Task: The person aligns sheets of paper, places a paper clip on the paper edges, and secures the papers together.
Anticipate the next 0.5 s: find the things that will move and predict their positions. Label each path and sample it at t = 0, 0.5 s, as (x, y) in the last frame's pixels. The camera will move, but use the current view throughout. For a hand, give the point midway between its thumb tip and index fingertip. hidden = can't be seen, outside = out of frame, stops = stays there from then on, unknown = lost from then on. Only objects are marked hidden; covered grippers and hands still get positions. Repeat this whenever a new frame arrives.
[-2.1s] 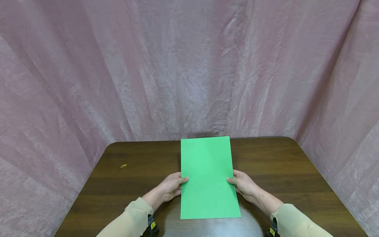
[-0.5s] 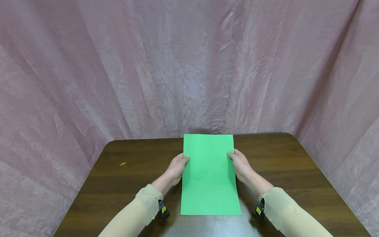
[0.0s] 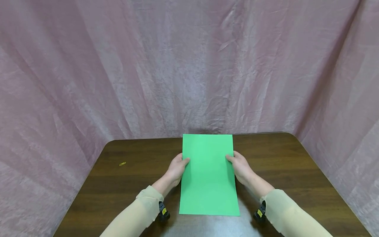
right hand: (224, 154) (223, 162)

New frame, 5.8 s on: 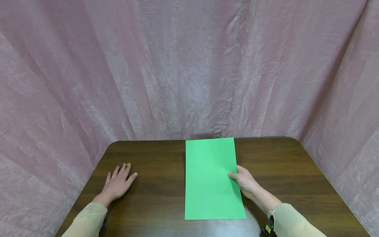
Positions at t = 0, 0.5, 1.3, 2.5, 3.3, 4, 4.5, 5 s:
yellow paper clip: (127, 165) hidden hidden hidden (169, 165) stops
left hand: (132, 169) (140, 167) unknown

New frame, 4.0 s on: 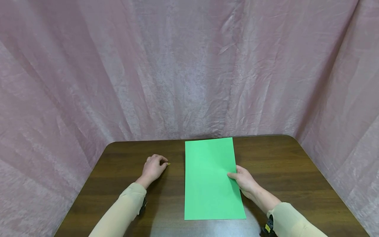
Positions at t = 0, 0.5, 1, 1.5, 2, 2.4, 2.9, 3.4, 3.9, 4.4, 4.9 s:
yellow paper clip: (168, 164) (167, 164) (167, 164) (167, 164) (167, 164) (166, 160) (167, 159) (168, 155) (170, 152) (172, 147) (174, 145)
left hand: (166, 162) (165, 163) (165, 163) (165, 164) (166, 164) (164, 159) (165, 158) (165, 152) (167, 149) (169, 145) (171, 144)

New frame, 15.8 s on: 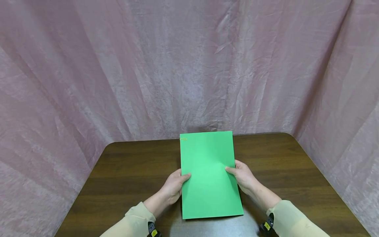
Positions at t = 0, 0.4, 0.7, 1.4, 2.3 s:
stack of green paper sheets: (209, 174) (208, 173) (204, 173) (204, 173) (205, 167)
left hand: (189, 171) (188, 170) (184, 170) (184, 170) (185, 164)

